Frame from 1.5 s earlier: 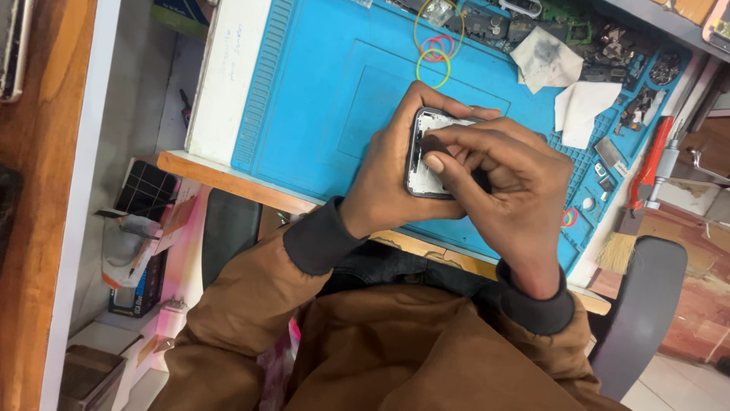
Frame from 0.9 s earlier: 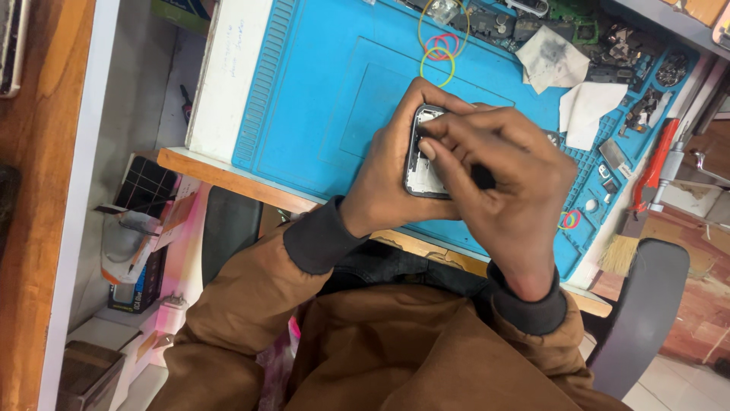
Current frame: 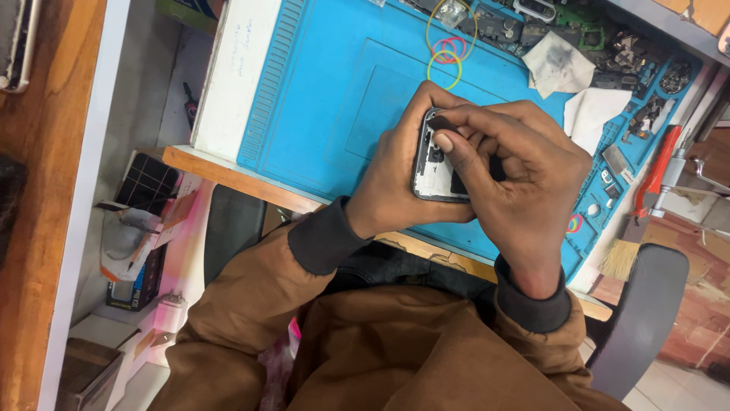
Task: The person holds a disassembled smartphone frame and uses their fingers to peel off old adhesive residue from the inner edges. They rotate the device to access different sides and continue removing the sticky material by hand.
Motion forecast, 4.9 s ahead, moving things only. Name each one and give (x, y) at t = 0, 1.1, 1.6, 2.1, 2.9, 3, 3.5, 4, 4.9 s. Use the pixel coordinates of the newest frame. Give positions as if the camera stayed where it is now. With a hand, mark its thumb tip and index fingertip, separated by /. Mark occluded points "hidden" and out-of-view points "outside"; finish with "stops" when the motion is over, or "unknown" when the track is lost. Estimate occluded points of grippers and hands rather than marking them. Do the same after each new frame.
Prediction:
disassembled smartphone frame: (465, 161) (478, 161) (480, 170) (445, 172) (444, 169) (442, 169) (425, 169) (428, 174) (426, 175)
small dark scraper blade: (440, 123) (415, 179) hidden hidden (453, 87) (450, 87) (435, 94) (436, 104) (438, 101)
left hand: (482, 207)/(458, 124) (479, 210)/(460, 129) (489, 231)/(475, 95) (399, 108)/(481, 83) (404, 101)/(468, 88) (403, 100)/(467, 89) (403, 101)/(467, 94) (406, 107)/(468, 94) (407, 112)/(464, 98)
right hand: (444, 136)/(455, 112) (431, 186)/(423, 167) (529, 167)/(529, 138) (590, 119)/(598, 142) (457, 98)/(468, 82) (457, 103)/(468, 87) (443, 101)/(451, 87) (439, 112)/(450, 98) (441, 112)/(452, 95)

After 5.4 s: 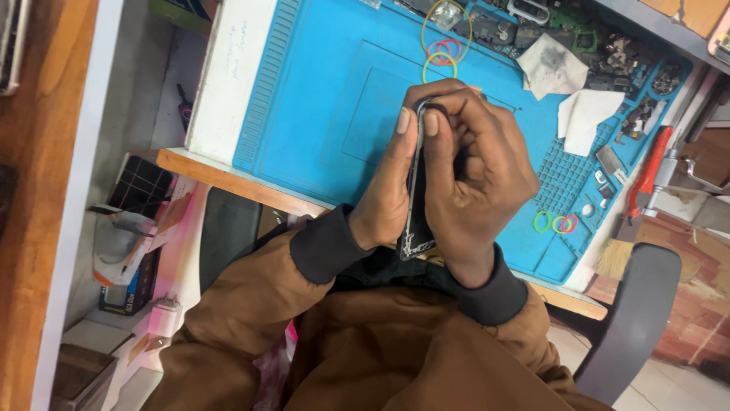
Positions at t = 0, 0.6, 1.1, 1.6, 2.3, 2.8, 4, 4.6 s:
small dark scraper blade: (432, 107) (424, 109) (428, 108) (441, 100) (434, 125) (427, 142) (452, 108) (501, 106)
left hand: (401, 120)/(459, 96) (409, 133)/(440, 92) (402, 108)/(460, 105) (401, 115)/(451, 123) (406, 127)/(446, 108) (411, 111)/(468, 124) (404, 101)/(476, 137) (379, 88)/(461, 87)
right hand: (434, 112)/(450, 97) (431, 118)/(439, 110) (433, 117)/(441, 110) (445, 107)/(453, 96) (436, 126)/(443, 105) (435, 144)/(440, 131) (456, 118)/(463, 94) (494, 117)/(499, 91)

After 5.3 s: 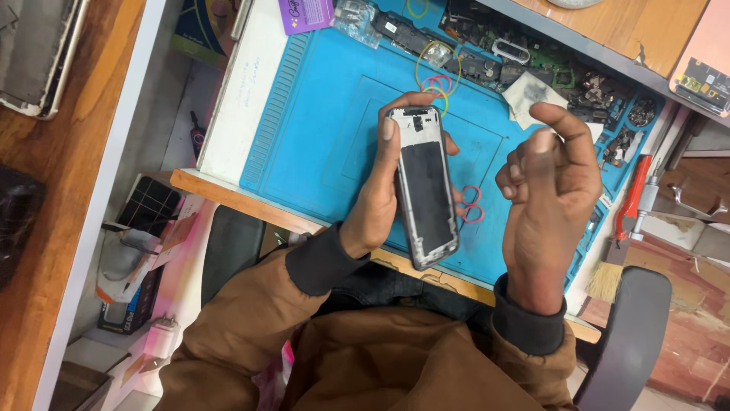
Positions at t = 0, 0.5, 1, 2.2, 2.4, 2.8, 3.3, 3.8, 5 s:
disassembled smartphone frame: (423, 186) (428, 136) (441, 128) (421, 217) (421, 215) (419, 214) (413, 213) stops
small dark scraper blade: hidden hidden hidden (441, 143) (441, 142) (436, 142) (417, 163) (402, 187) (419, 171)
left hand: (381, 121)/(432, 98) (350, 105)/(375, 106) (369, 115)/(414, 119) (393, 150)/(450, 156) (398, 146)/(449, 148) (400, 143)/(456, 149) (403, 137)/(451, 166) (401, 135)/(446, 154) (405, 131)/(447, 146)
right hand: (544, 138)/(537, 126) (595, 134)/(563, 145) (583, 130)/(554, 142) (444, 149)/(456, 131) (444, 152)/(455, 138) (440, 150)/(449, 142) (423, 173)/(429, 154) (409, 195)/(411, 178) (421, 179)/(425, 161)

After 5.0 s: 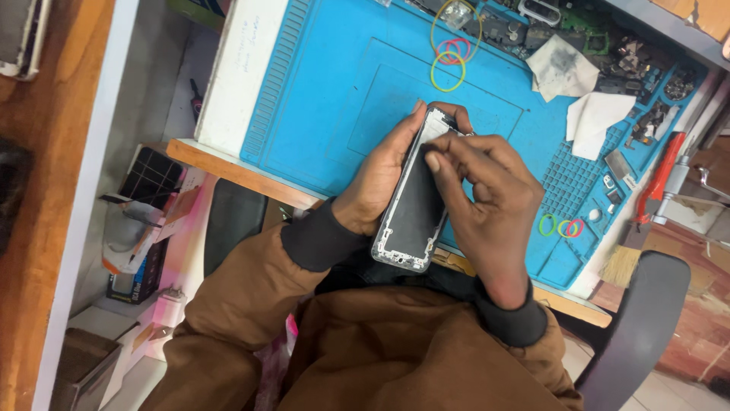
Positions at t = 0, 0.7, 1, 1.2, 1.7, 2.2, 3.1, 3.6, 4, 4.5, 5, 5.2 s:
small dark scraper blade: (430, 148) (429, 136) (402, 183) (412, 161) (413, 154) (416, 144) (413, 149) (404, 162) (414, 146) (414, 141) (412, 154) (407, 164)
left hand: (416, 103)/(462, 121) (413, 105)/(465, 130) (401, 91)/(447, 120) (403, 94)/(454, 116) (402, 96)/(452, 115) (405, 97)/(456, 115) (403, 101)/(449, 118) (407, 98)/(446, 122) (404, 100)/(447, 119) (406, 99)/(448, 120) (409, 105)/(445, 126) (412, 103)/(447, 128)
right hand: (431, 157)/(438, 137) (436, 151)/(438, 131) (410, 197)/(406, 174) (415, 173)/(425, 149) (416, 165)/(424, 143) (419, 152)/(428, 135) (415, 156)/(422, 139) (410, 168)/(410, 152) (417, 155)/(424, 136) (418, 149)/(428, 130) (416, 162)/(422, 143) (410, 170)/(413, 153)

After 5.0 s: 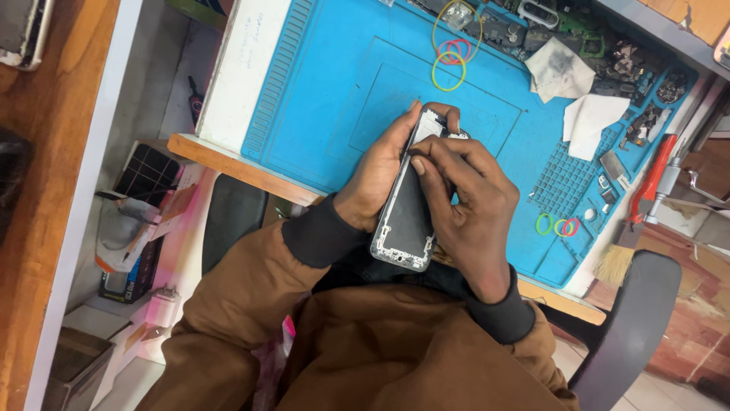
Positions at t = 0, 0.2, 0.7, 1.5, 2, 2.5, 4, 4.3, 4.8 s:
disassembled smartphone frame: (416, 191) (414, 193) (415, 189) (415, 189) (415, 186) (418, 175) (431, 182) (435, 160) (442, 182)
small dark scraper blade: (415, 153) (409, 163) (407, 160) (404, 170) (402, 172) (417, 173) hidden hidden hidden
left hand: (412, 105)/(448, 126) (415, 102)/(449, 127) (410, 101)/(445, 125) (410, 96)/(443, 122) (402, 99)/(442, 122) (397, 71)/(449, 101) (405, 78)/(465, 107) (411, 55)/(474, 92) (421, 77)/(479, 115)
right hand: (418, 161)/(425, 141) (413, 169)/(416, 152) (411, 168)/(416, 151) (408, 174)/(411, 159) (406, 178)/(408, 160) (422, 179)/(422, 160) outside outside outside

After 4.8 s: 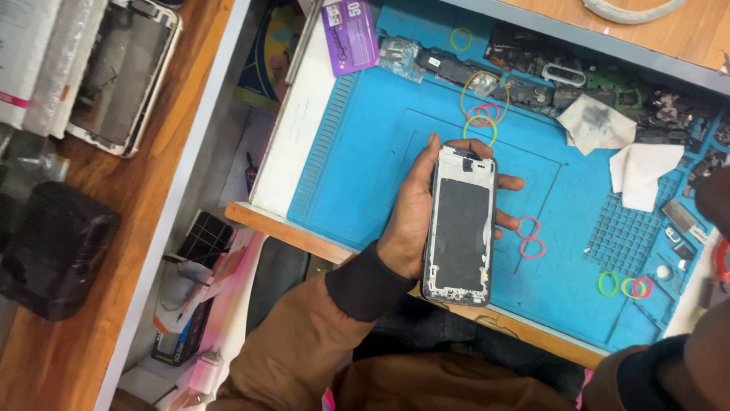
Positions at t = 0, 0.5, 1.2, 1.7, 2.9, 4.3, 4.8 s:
disassembled smartphone frame: (461, 226) (463, 232) (463, 225) (447, 220) (446, 220) (439, 222) (438, 222)
small dark scraper blade: hidden hidden hidden hidden (432, 204) (416, 225) (418, 225)
left hand: (431, 133)/(489, 160) (431, 139)/(489, 162) (431, 135)/(488, 155) (409, 126)/(475, 137) (419, 133)/(468, 149) (412, 130)/(452, 151) (412, 131)/(452, 150)
right hand: (723, 209)/(678, 87) (714, 183)/(674, 51) (599, 176)/(577, 108) (462, 215)/(460, 182) (439, 215)/(440, 192) (428, 234)/(423, 215) (425, 235)/(422, 216)

